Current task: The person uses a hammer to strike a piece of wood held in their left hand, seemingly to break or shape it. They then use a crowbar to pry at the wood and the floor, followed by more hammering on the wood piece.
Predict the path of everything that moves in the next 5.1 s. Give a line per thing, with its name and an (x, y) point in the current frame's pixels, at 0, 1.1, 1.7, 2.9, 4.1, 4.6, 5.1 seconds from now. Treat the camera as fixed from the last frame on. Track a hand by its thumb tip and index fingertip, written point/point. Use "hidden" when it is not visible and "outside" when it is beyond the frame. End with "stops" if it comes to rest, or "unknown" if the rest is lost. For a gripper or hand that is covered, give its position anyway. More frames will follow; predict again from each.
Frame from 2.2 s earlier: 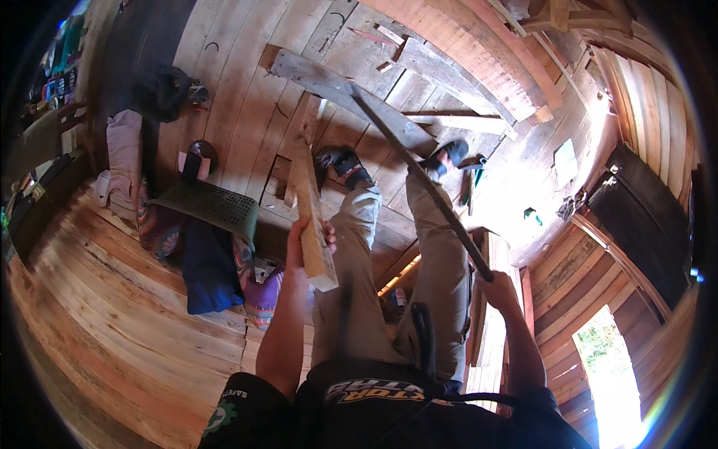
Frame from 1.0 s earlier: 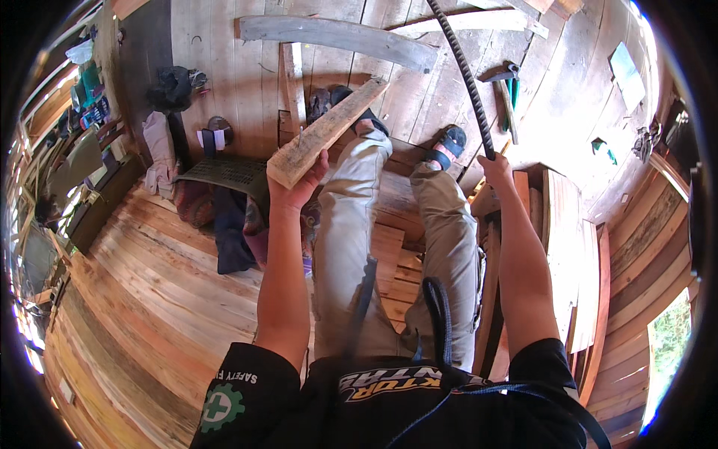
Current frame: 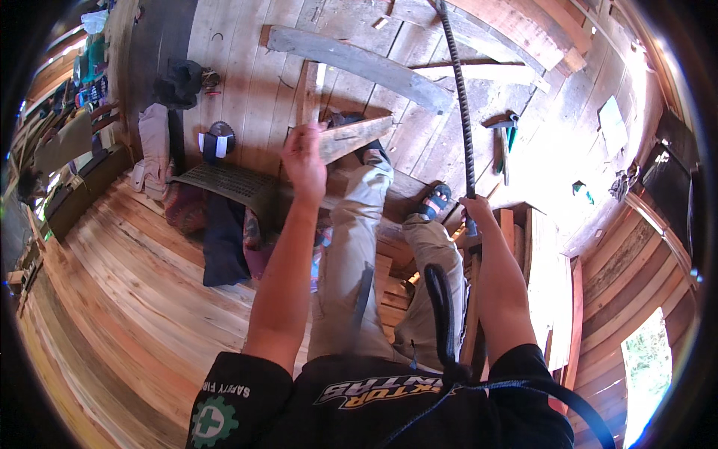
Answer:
short light wooden beam with nails: (353, 136) (384, 107) (390, 130) (392, 150) (396, 156) (381, 140) (361, 137)
dark ribbed steel crowbar: (464, 112) (461, 87) stops
left hand: (310, 127)/(319, 130) (323, 75)/(347, 59) (331, 104)/(346, 89) (361, 109)/(369, 95) (321, 144)/(334, 124) (304, 132)/(316, 111) (277, 133)/(282, 108)
right hand: (461, 199)/(464, 204) (478, 174)/(486, 170) (488, 256)/(482, 238) (451, 344)/(442, 332) (487, 178)/(495, 174) (502, 168)/(513, 166) (497, 161)/(500, 163)

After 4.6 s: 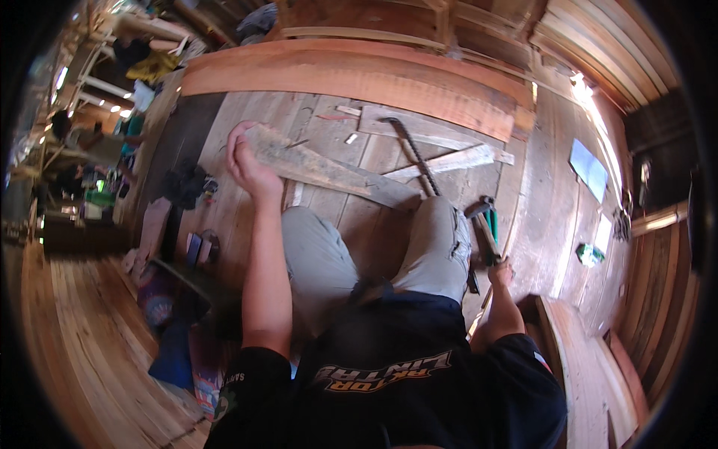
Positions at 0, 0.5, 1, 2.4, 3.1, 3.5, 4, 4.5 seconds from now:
short light wooden beam with nails: (314, 167) (298, 169) (296, 178) (285, 197) (281, 197) (281, 196) (284, 194) (292, 151)
hammer with wooden handle: (486, 233) (485, 232) (480, 196) (361, 183) (427, 169) (401, 158) (377, 158) (414, 173)
left hand: (242, 139)/(255, 125) (224, 145)/(235, 132) (225, 162)/(239, 144) (223, 196)/(224, 186) (217, 200)/(218, 187) (211, 204)/(212, 194) (208, 203)/(210, 193) (230, 113)/(226, 110)
right hand: (493, 265)/(506, 258) (484, 254)/(489, 256) (468, 225)/(471, 226) (366, 212)/(366, 217) (384, 207)/(383, 207) (380, 207)/(379, 205) (367, 202)/(370, 201) (403, 198)/(405, 201)

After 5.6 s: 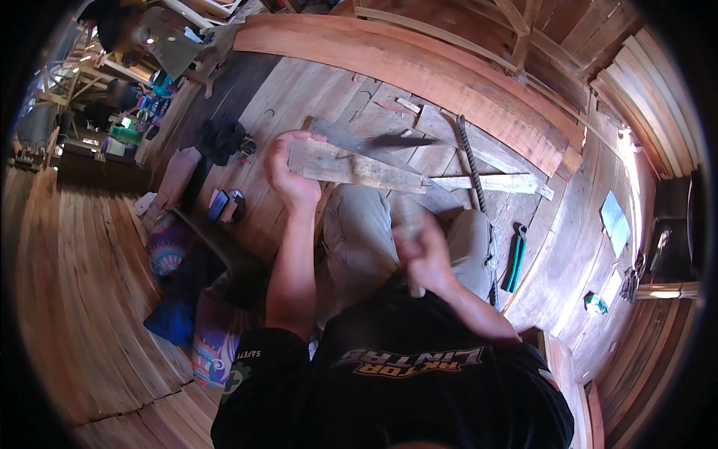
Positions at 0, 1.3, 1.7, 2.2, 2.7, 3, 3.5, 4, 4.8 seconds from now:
short light wooden beam with nails: (361, 169) (346, 181) (351, 175) (374, 157) (431, 153) (360, 160) (296, 196) (316, 207) (352, 202)
hammer with wooden handle: (404, 196) (524, 196) (506, 185) (432, 169) (463, 124) (390, 111) (448, 179) (444, 217) (481, 169)
left hand: (268, 147)/(289, 136) (254, 172)/(279, 157) (261, 161)/(286, 146) (299, 122)/(319, 114) (391, 147)/(379, 116) (407, 191)/(399, 169) (309, 197)/(297, 174) (292, 202)/(300, 191) (414, 208)/(406, 171)
right hand: (407, 235)/(410, 225) (471, 208)/(471, 206) (454, 218)/(455, 220) (412, 215)/(421, 198) (427, 169)/(445, 142) (368, 184)/(382, 141) (439, 221)/(452, 208) (434, 237)/(440, 231) (461, 193)/(465, 186)

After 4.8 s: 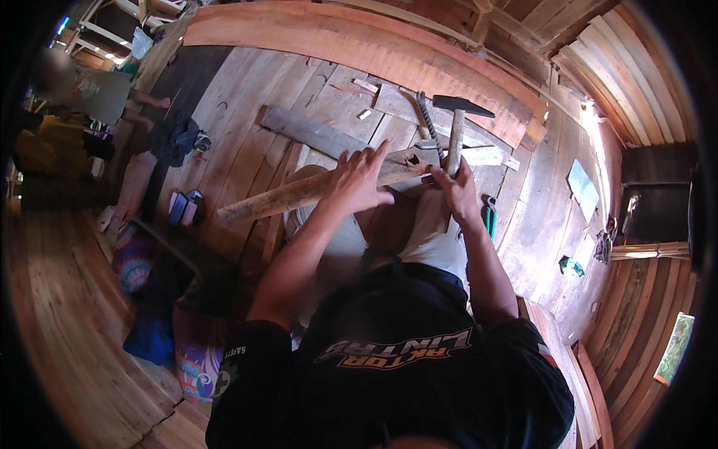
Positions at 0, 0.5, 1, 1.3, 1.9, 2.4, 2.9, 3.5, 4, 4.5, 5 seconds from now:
short light wooden beam with nails: (323, 186) (325, 181) (318, 183) (321, 185) (317, 180) (315, 183) (307, 186) (300, 188) (299, 188) (320, 158) (254, 88)
hammer with wooden handle: (455, 144) (451, 170) (464, 174) (432, 185) (442, 181) (441, 181) (440, 172) (463, 174) (468, 173) (462, 175) (485, 245)
left hand: (389, 187)/(378, 149) (383, 168)/(375, 145) (375, 165)/(371, 142) (378, 167)/(373, 145) (372, 171)/(365, 150) (370, 156)/(362, 137) (364, 166)/(354, 144) (356, 161)/(345, 141) (354, 159)/(343, 140) (333, 151)/(327, 128) (247, 76)/(254, 36)
right hand: (437, 168)/(440, 162) (452, 212)/(465, 194) (454, 212)/(463, 200) (436, 216)/(446, 209) (439, 216)/(450, 206) (437, 202)/(449, 189) (427, 199)/(439, 188) (429, 196)/(436, 189) (421, 188)/(430, 179) (449, 197)/(458, 196) (483, 260)/(486, 252)

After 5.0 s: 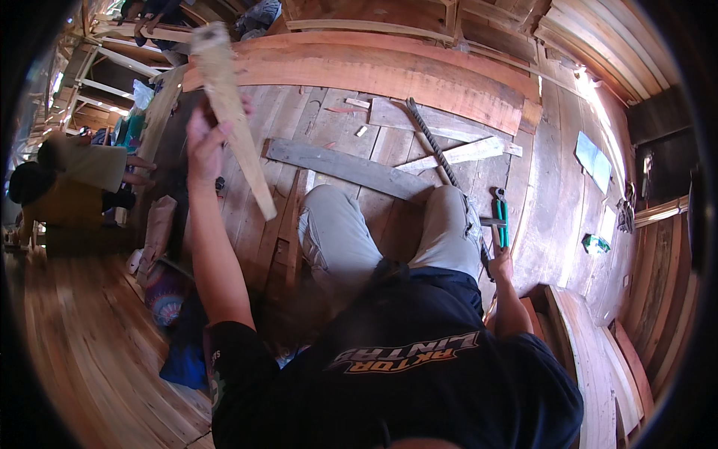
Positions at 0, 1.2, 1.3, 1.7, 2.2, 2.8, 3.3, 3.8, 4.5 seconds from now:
short light wooden beam with nails: (238, 129) (327, 159) (327, 166) (347, 174) (370, 188) (383, 194) (391, 204) (383, 199) (398, 188)
dark ribbed steel crowbar: (449, 172) (449, 172) (449, 172) (451, 166) (455, 163) (452, 163) (454, 160) (442, 140) (378, 169)
hammer with wooden handle: (496, 238) (525, 267) (516, 262) (516, 254) stops
left hand: (228, 121)/(230, 83) (257, 132)/(267, 116) (267, 136)/(279, 121) (317, 150)/(326, 143) (352, 165)/(362, 162) (366, 172)/(374, 171) (391, 185)/(372, 183) (382, 186)/(365, 180) (401, 193)/(388, 196)
right hand: (500, 254)/(503, 245) (512, 285)/(518, 286) (512, 276)/(522, 272) (479, 240)/(481, 238) (485, 236)/(488, 234) (492, 240)/(491, 240) (493, 245)/(495, 241) (502, 231)/(509, 237) (531, 247)/(544, 246)

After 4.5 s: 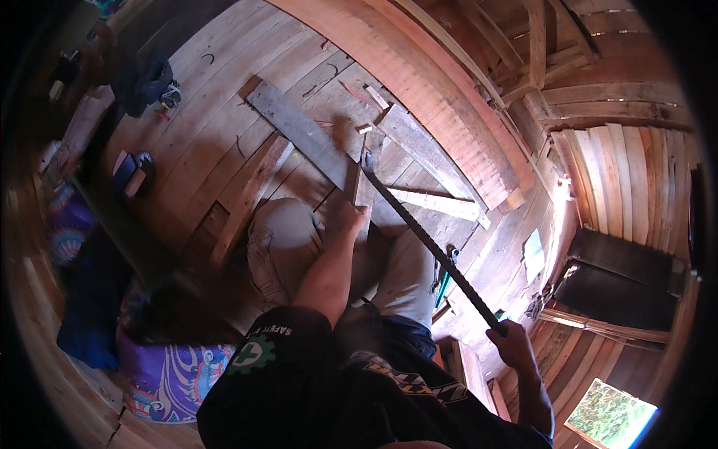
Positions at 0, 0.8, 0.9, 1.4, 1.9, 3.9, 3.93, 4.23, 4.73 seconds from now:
short light wooden beam with nails: (362, 202) (361, 199) (365, 202) (369, 200) (366, 202) (367, 220) stops
dark ribbed steel crowbar: (435, 249) (427, 236) (430, 235) (400, 247) (391, 251) (463, 285) (461, 285) (457, 281) (450, 282)
left hand: (365, 209)/(347, 203) (364, 208)/(355, 209) (366, 209)/(356, 210) (371, 204)/(361, 207) (368, 204)/(359, 206) (372, 210)/(367, 219) (370, 209)/(366, 219) (372, 209)/(367, 216) (372, 209)/(365, 212)
right hand: (489, 332)/(496, 333) (516, 306)/(521, 314) (517, 306)/(521, 315) (483, 322)/(486, 328) (462, 337)/(466, 335) (390, 352)/(398, 346) (390, 353)/(397, 347) (390, 351)/(395, 344) (389, 349)/(392, 341)

